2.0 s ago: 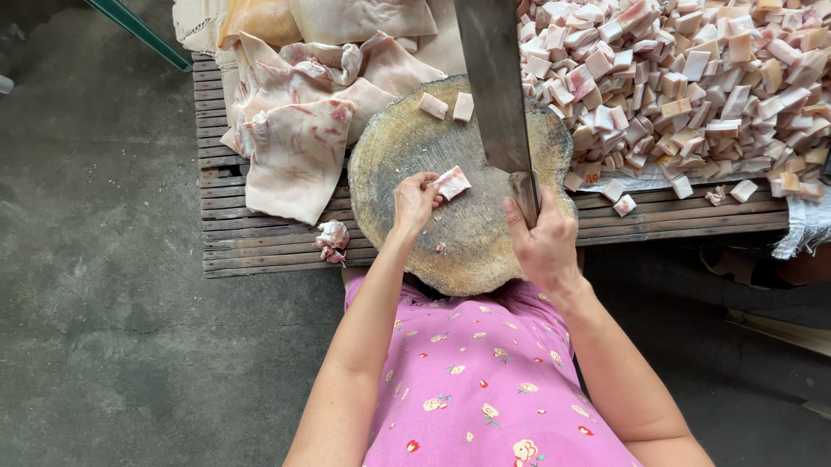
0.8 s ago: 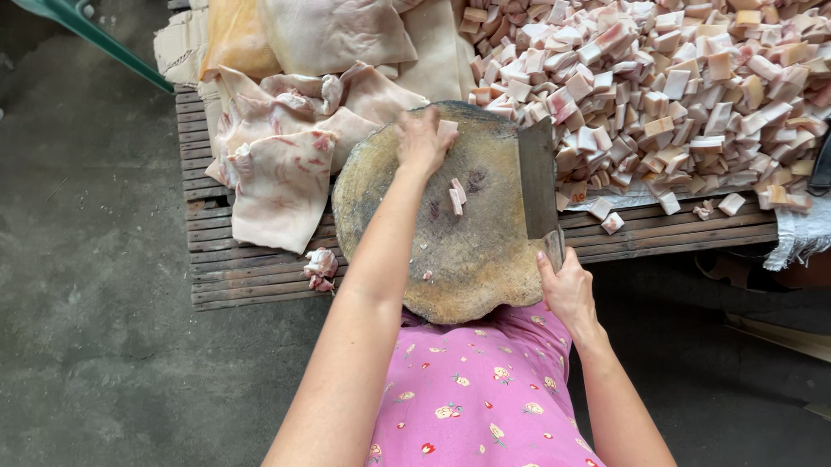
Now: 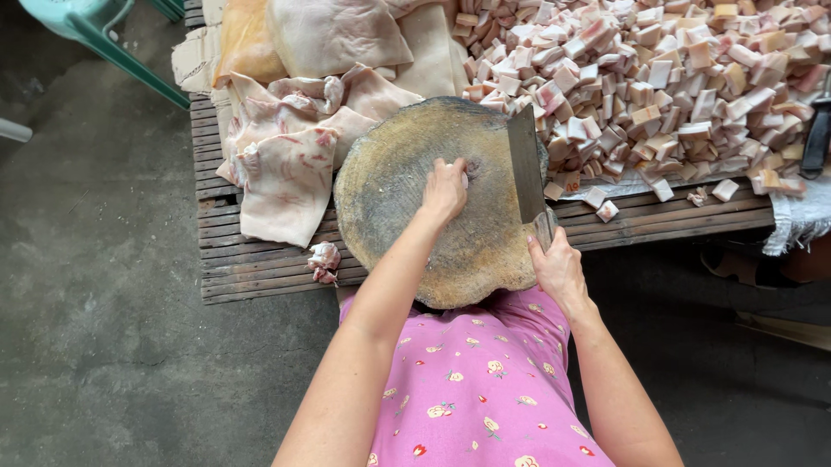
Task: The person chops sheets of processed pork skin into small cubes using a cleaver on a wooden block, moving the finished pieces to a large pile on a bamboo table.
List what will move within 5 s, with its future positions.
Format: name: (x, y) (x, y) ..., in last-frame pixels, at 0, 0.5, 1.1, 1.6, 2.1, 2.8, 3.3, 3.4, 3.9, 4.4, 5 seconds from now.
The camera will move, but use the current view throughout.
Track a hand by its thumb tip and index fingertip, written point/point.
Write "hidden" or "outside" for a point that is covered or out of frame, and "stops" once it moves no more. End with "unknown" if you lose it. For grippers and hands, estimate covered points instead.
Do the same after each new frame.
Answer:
steel cleaver: (527, 173) (529, 172) (496, 160) (502, 165) (503, 167) (531, 161) (476, 191) (473, 193) (505, 166) (458, 162) (450, 114)
pork skin sheet with red marks: (287, 184) (287, 184) (297, 179) (296, 165) (300, 128) (444, 187) (425, 199) (426, 199) (429, 199) (429, 214) (438, 213)
left hand: (462, 189)/(462, 169) (510, 14)/outside (321, 224)/(281, 208) (271, 200)/(276, 195) (278, 91)/(288, 97) (398, 188)/(391, 186) (376, 173)/(365, 173) (374, 175)/(362, 176) (373, 169)/(355, 162) (426, 164)/(411, 128) (443, 170)/(444, 161)
right hand: (530, 236)/(547, 239) (531, 234)/(545, 238) (511, 230)/(530, 229) (514, 228)/(534, 228) (515, 228)/(529, 236) (533, 237)/(549, 238) (497, 257)/(515, 255) (494, 258)/(512, 254) (515, 234)/(531, 235) (475, 214)/(493, 208) (469, 179)/(488, 177)

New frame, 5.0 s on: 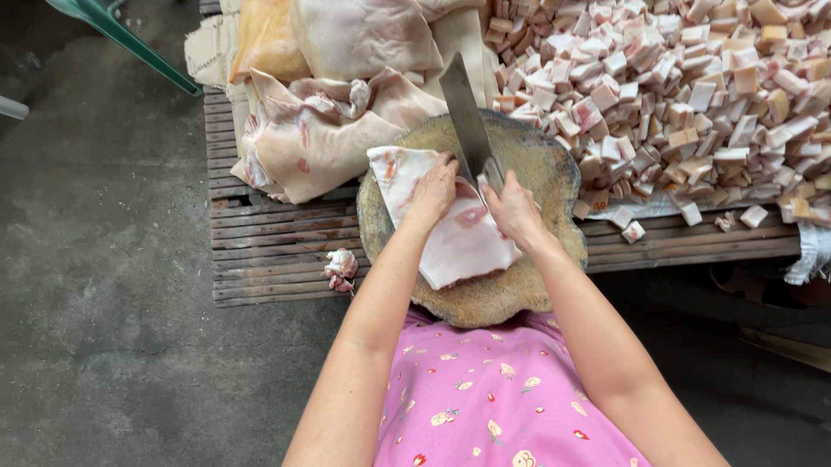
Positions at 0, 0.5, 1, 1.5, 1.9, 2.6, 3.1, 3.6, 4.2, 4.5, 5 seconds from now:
steel cleaver: (469, 123) (511, 125) (491, 183) (498, 163) (485, 216) (569, 173) (558, 200) (586, 201) (582, 199) (580, 127) (535, 168)
pork skin sheet with red marks: (452, 223) (445, 216) (440, 223) (438, 229) (434, 226) (416, 200) (399, 208) stops
ragged pork skin trimming: hidden hidden hidden hidden (500, 203) (500, 203) (500, 203) (514, 179) (499, 199) (502, 202) (497, 214)
left hand: (457, 178)/(458, 169) (434, 201)/(447, 189) (424, 215)/(435, 205) (414, 231)/(423, 223) (412, 226)/(423, 218) (477, 208)/(478, 199) (483, 233)/(458, 226) (510, 172)/(507, 174) (464, 197)/(452, 200) (472, 206)/(460, 193) (469, 222)/(482, 215)
right hand: (485, 190)/(503, 189) (529, 233)/(546, 226) (505, 246)/(519, 244) (509, 227)/(516, 231) (505, 277)/(525, 271) (559, 262)/(572, 264) (558, 267)/(575, 270) (576, 268)/(580, 277) (576, 262)/(582, 266) (569, 235)/(583, 231) (549, 235)/(560, 235)

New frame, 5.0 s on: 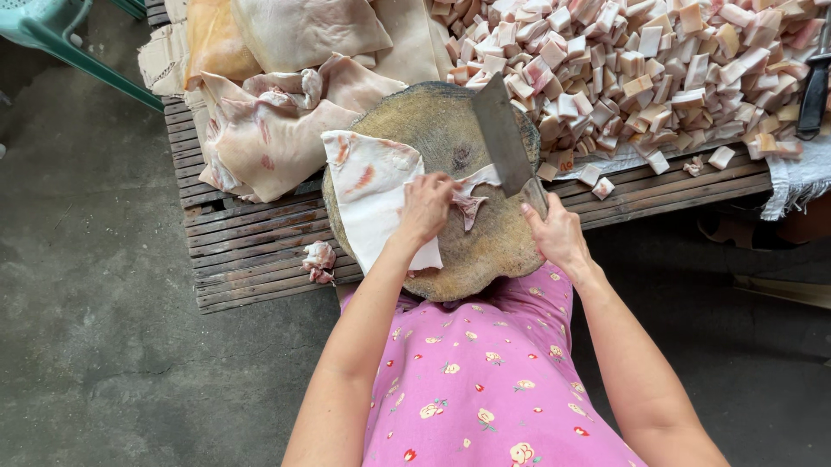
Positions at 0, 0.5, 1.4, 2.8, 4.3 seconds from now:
steel cleaver: (504, 140) (482, 112) (510, 167) (505, 134) (498, 95)
ragged pork skin trimming: (470, 191) (469, 189) (456, 176) (458, 180) (458, 188)
left hand: (447, 203)/(460, 194) (450, 196)/(441, 177) (453, 181)/(448, 182) (435, 184)/(430, 175) (443, 191)/(443, 185)
right hand: (526, 206)/(538, 204) (501, 203)/(518, 197) (522, 234)/(533, 235) (521, 217)/(535, 212) (499, 214)/(513, 207)

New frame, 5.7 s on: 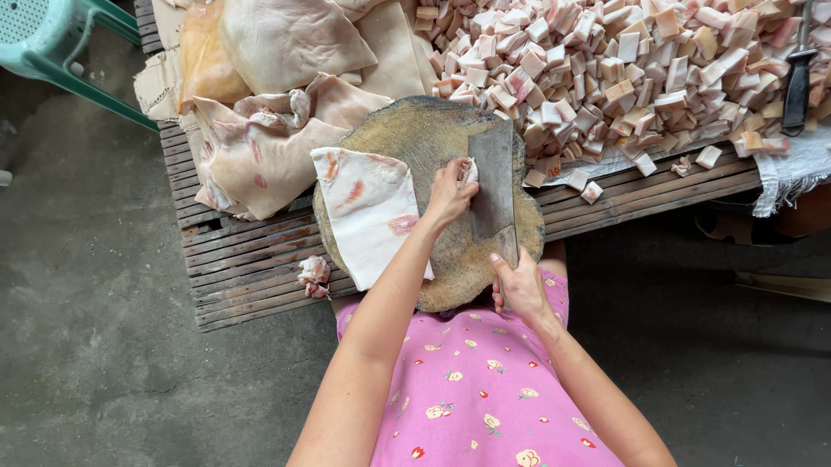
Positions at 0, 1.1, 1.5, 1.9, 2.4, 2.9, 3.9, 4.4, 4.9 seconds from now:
steel cleaver: (493, 185) (527, 169) (523, 166) (518, 166) (517, 168) (519, 167) (450, 172) (458, 172) (460, 170)
pork skin sheet with red marks: (370, 211) (370, 211) (370, 211) (370, 211) (398, 203) (425, 188) (393, 213) stops
ragged pork skin trimming: (467, 171) (480, 137) hidden hidden hidden hidden hidden hidden hidden
left hand: (472, 182)/(461, 159) (490, 140)/(483, 128) (491, 39)/outside (324, 197)/(317, 192) (390, 239)/(385, 235) (394, 161)/(373, 151) (336, 217)/(335, 217) (323, 231)/(326, 226) (306, 270)/(312, 245)
right hand: (492, 255)/(499, 253) (527, 240)/(539, 240) (524, 237)/(539, 235) (525, 232)/(537, 235) (518, 238)/(532, 245) (520, 238)/(537, 243) (476, 236)/(494, 225) stops

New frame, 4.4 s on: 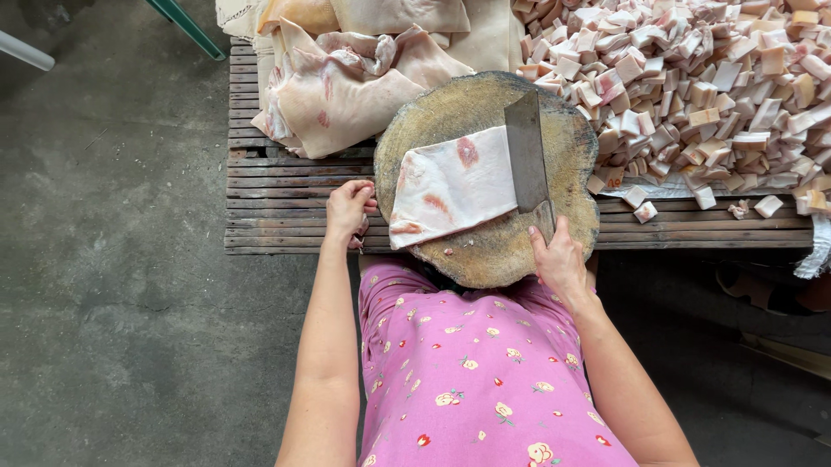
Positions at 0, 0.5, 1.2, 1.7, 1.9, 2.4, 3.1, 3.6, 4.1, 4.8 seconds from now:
steel cleaver: (527, 160) (531, 158) (513, 142) (491, 100) (510, 105) (544, 106) (564, 68) (478, 122) (513, 134) (523, 164)
pork skin sheet with red marks: (452, 185) (452, 185) (472, 185) (464, 201) (469, 196) (468, 194) (463, 190) (454, 206) (459, 204) (462, 195)
white pork skin strip: hidden hidden hidden hidden hidden hidden hidden hidden (496, 164) (534, 153)
left hand: (369, 189)/(372, 185) (339, 224)/(350, 201) (438, 172)/(416, 146) (486, 176)/(478, 156) (477, 170)/(478, 159) (465, 176)/(474, 163) (433, 143)/(435, 118) (476, 173)/(472, 165) (459, 188)/(462, 177) (463, 170)/(471, 157)
right hand: (530, 227)/(551, 223) (531, 228)/(554, 223) (525, 201)/(545, 196) (506, 167)/(522, 165) (525, 173)/(537, 174) (540, 217)/(556, 211) (545, 195)/(563, 187) (495, 189)/(514, 184) (529, 210)/(544, 210) (537, 236)/(551, 238)

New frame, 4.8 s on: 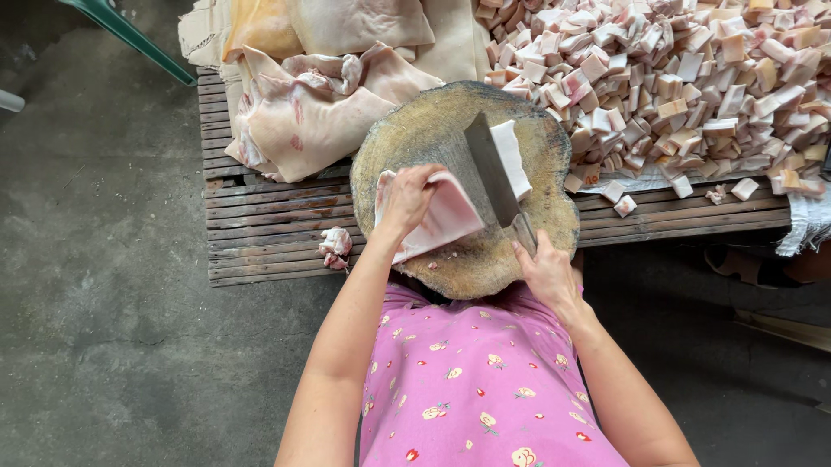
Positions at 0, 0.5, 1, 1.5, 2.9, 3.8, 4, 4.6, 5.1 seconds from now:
steel cleaver: (495, 175) (496, 105) (453, 160) (468, 140) (437, 160) (464, 137) (452, 180) (445, 93) (416, 160)
pork skin sheet with red marks: (434, 214) (440, 188) (434, 205) (436, 212) (421, 211) (421, 220) (423, 220) (418, 205) (415, 217)
left hand: (436, 186)/(443, 172) (400, 150)/(396, 119) (439, 171)/(432, 153) (424, 195)/(438, 184) (423, 178)/(413, 152) (411, 207)/(423, 189) (410, 201)/(416, 187) (371, 165)/(360, 144) (418, 183)/(409, 178)
right hand: (515, 245)/(529, 245) (521, 209)/(534, 201) (475, 220)/(491, 217) (495, 205)/(506, 208) (459, 226)/(477, 222) (485, 237)/(497, 226) (481, 247)/(496, 243) (474, 215)/(488, 206) (445, 224)/(462, 216)

